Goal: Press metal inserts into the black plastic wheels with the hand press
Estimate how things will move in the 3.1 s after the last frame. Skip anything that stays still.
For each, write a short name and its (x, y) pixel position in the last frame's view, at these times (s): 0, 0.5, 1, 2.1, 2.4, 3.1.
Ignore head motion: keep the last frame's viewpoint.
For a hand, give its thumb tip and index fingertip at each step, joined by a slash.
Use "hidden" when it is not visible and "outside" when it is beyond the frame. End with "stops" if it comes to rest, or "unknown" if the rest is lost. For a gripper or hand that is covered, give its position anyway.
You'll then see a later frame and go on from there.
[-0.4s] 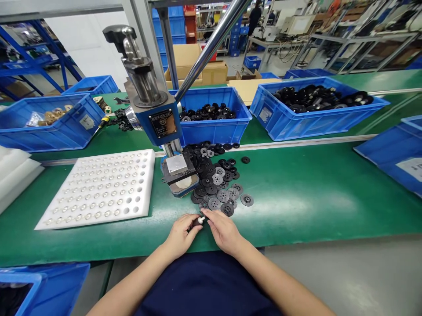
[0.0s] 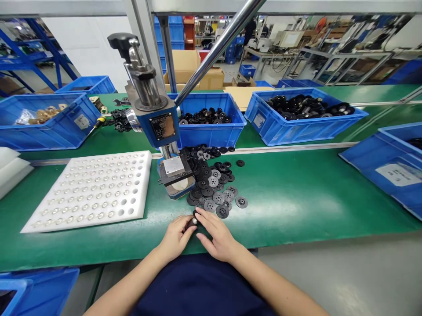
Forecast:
small silver metal insert: (194, 221) (194, 217) (191, 213) (184, 212) (184, 213) hidden
black plastic wheel: (193, 220) (189, 219) (190, 215) (184, 213) (184, 214) (186, 220)
black perforated plastic wheel: hidden hidden (231, 180) (213, 222) (213, 223) (192, 220)
left hand: (194, 225)/(195, 221) (192, 224)/(192, 226) (191, 219)/(192, 218) (188, 217)/(188, 216) (188, 218)/(188, 219) (189, 221)/(193, 220)
right hand: (200, 235)/(196, 215) (192, 249)/(190, 217) (231, 182)/(227, 176) (210, 230)/(209, 216) (208, 232)/(210, 215) (191, 228)/(191, 214)

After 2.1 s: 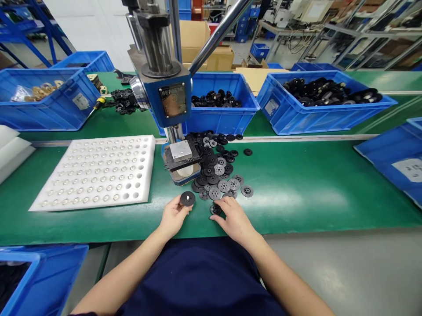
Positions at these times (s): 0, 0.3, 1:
black perforated plastic wheel: (216, 209) (216, 210) (196, 206)
right hand: (213, 216)/(212, 203) (211, 218)/(213, 202) (195, 214)/(195, 201)

